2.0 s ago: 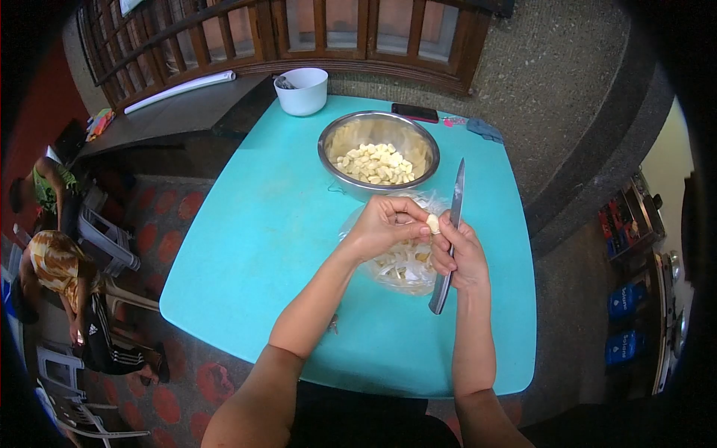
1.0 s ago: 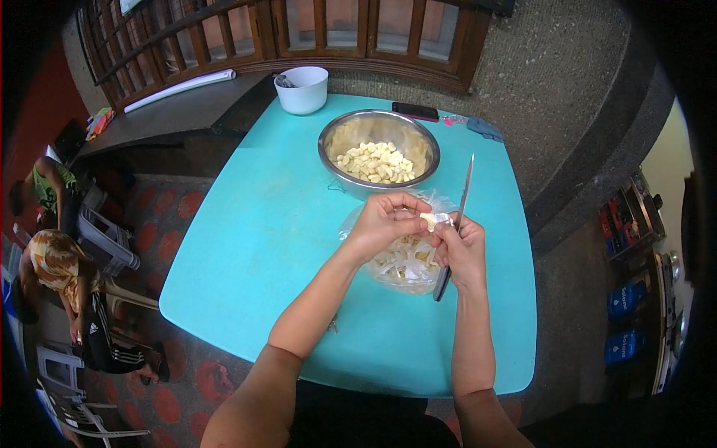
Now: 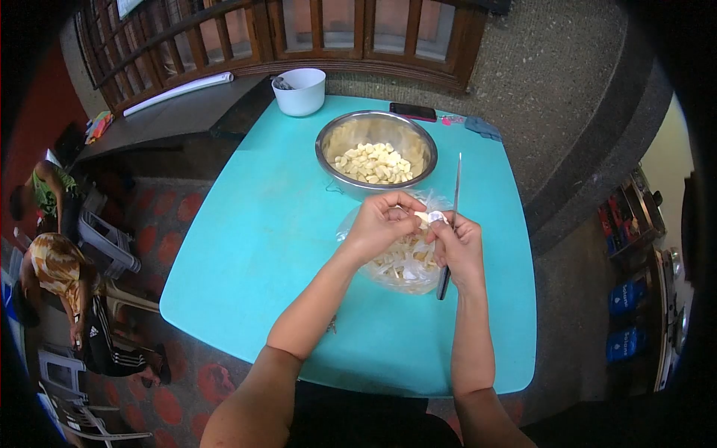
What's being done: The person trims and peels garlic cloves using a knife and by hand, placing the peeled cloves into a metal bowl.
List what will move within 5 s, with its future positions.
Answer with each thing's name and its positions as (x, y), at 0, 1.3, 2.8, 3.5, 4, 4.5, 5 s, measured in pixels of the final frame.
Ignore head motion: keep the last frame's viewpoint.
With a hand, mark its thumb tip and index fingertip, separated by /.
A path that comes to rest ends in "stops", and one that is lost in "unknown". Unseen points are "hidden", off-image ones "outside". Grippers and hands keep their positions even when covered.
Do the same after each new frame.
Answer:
kitchen knife with black handle: (453, 226) (429, 231) (429, 230) (442, 223) (441, 228) (433, 226) (427, 228)
garlic clove: (423, 217) (413, 208) (413, 203) (397, 192) hidden hidden hidden
left hand: (419, 223)/(421, 211) (409, 203)/(408, 198) (408, 202)/(416, 191) (391, 189)/(401, 186) (383, 156)/(383, 146) (410, 198)/(409, 191) (411, 200)/(411, 189)
right hand: (434, 221)/(430, 222) (427, 220)/(418, 208) (439, 216)/(424, 202) (449, 213)/(436, 200) (448, 214)/(435, 202) (439, 216)/(425, 200) (428, 220)/(418, 203)

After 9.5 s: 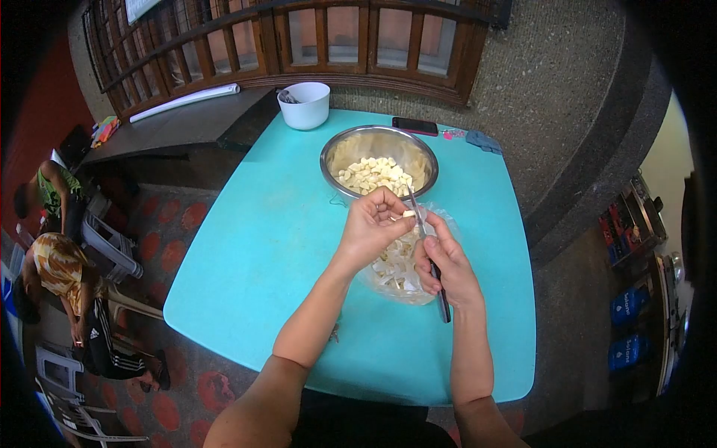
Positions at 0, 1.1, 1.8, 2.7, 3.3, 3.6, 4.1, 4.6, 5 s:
kitchen knife with black handle: (427, 246) (436, 240) (430, 235) (437, 256) (452, 267) (455, 265) (458, 264) (471, 250) (473, 251)
left hand: (414, 221)/(402, 211) (408, 211)/(413, 204) (367, 159)/(368, 160) (379, 251)/(377, 247) (374, 264)/(375, 255) (364, 267)/(371, 260) (371, 260)/(374, 251) (386, 243)/(399, 222) (376, 264)/(375, 258)
right hand: (428, 238)/(419, 216) (438, 232)/(426, 214) (433, 241)/(431, 222) (430, 251)/(431, 246) (438, 272)/(444, 264) (441, 269)/(448, 262) (446, 264)/(448, 242) (461, 255)/(462, 234) (463, 257)/(466, 234)

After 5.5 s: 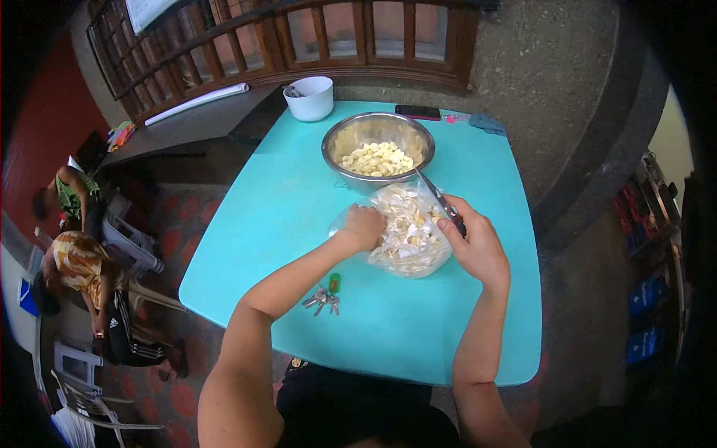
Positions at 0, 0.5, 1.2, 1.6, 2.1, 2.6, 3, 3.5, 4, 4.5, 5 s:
kitchen knife with black handle: (454, 216) (427, 217) (405, 208) (405, 208) (405, 202) (413, 205) (412, 208) (408, 212) (408, 212) (421, 208) (419, 210)
garlic clove: hidden (399, 207) (394, 193) (395, 193) (398, 195) (400, 188) (382, 179) (394, 187) (392, 187) (385, 182) (392, 188)
left hand: (374, 242)/(374, 228) (397, 220)/(405, 204) (391, 192)/(402, 182) (389, 190)/(395, 188) (395, 195)/(396, 194) (392, 186)/(398, 180) (387, 187)/(391, 174) (396, 197)/(401, 175) (396, 197)/(402, 177) (382, 185)/(391, 176) (390, 188)/(396, 179)
right hand: (444, 222)/(446, 201) (424, 218)/(421, 198) (403, 213)/(402, 185) (403, 212)/(400, 187) (404, 204)/(401, 192) (416, 194)/(408, 192) (414, 196)/(406, 190) (408, 201)/(399, 188) (410, 200)/(400, 189) (421, 197)/(413, 184) (418, 205)/(416, 185)

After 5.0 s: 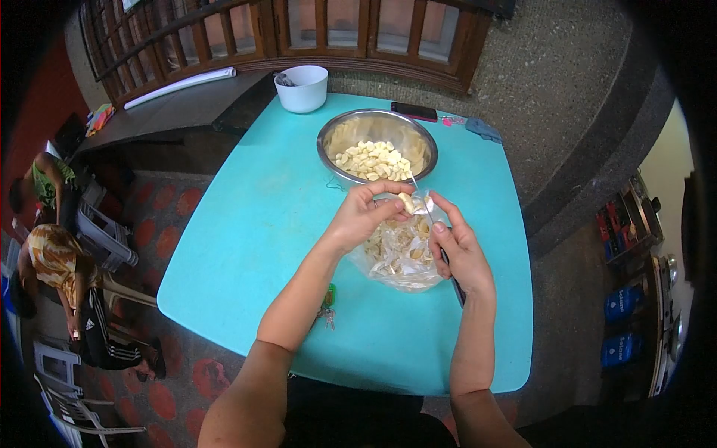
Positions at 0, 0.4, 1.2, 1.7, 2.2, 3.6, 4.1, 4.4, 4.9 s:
kitchen knife with black handle: (435, 228) (420, 230) (438, 227) (432, 234) (439, 228) (449, 250) (456, 250) stops
clear plastic bag of garlic and skins: (400, 246) (400, 246) (400, 246) (400, 246) (400, 246) (417, 248) (408, 242) stops
left hand: (405, 203)/(411, 192) (405, 212)/(403, 185) (402, 202)/(398, 187) (408, 205)/(403, 193) (398, 191)/(401, 185) (365, 244)/(368, 238) (355, 243)/(358, 236) (361, 246)/(360, 243) (374, 242)/(373, 234)
right hand: (436, 224)/(432, 200) (419, 231)/(416, 202) (439, 221)/(430, 199) (434, 227)/(422, 203) (441, 220)/(428, 202) (439, 248)/(434, 217) (446, 246)/(443, 221) (446, 246)/(443, 221) (451, 247)/(449, 223)

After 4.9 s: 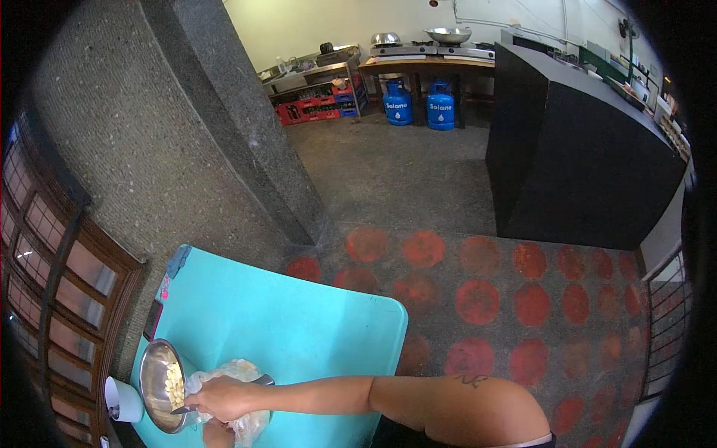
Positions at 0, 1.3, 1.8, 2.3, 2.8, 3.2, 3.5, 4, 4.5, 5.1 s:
kitchen knife with black handle: (215, 398) (213, 402) (184, 403) (183, 423) (182, 422) (184, 415) (184, 417) (185, 414) (194, 429) (198, 426)
garlic clove: hidden hidden (181, 416) (173, 418) (177, 422) (177, 420) (175, 414) (169, 424) stops
left hand: (229, 427)/(224, 424) (213, 428)/(209, 418) (182, 422)/(176, 417) (171, 423)/(169, 418) (175, 424)/(175, 422) (179, 421)/(176, 420) (175, 421)/(172, 414) (167, 427)/(164, 416) (171, 428)/(162, 412) (172, 427)/(169, 422)
right hand: (206, 412)/(192, 404) (205, 415)/(188, 408) (184, 409)/(168, 397) (186, 427)/(169, 414) (189, 425)/(174, 415) (183, 416)/(182, 414) (177, 410)/(177, 413) (177, 408)/(179, 411) (184, 429)/(171, 413) (188, 425)/(179, 420)

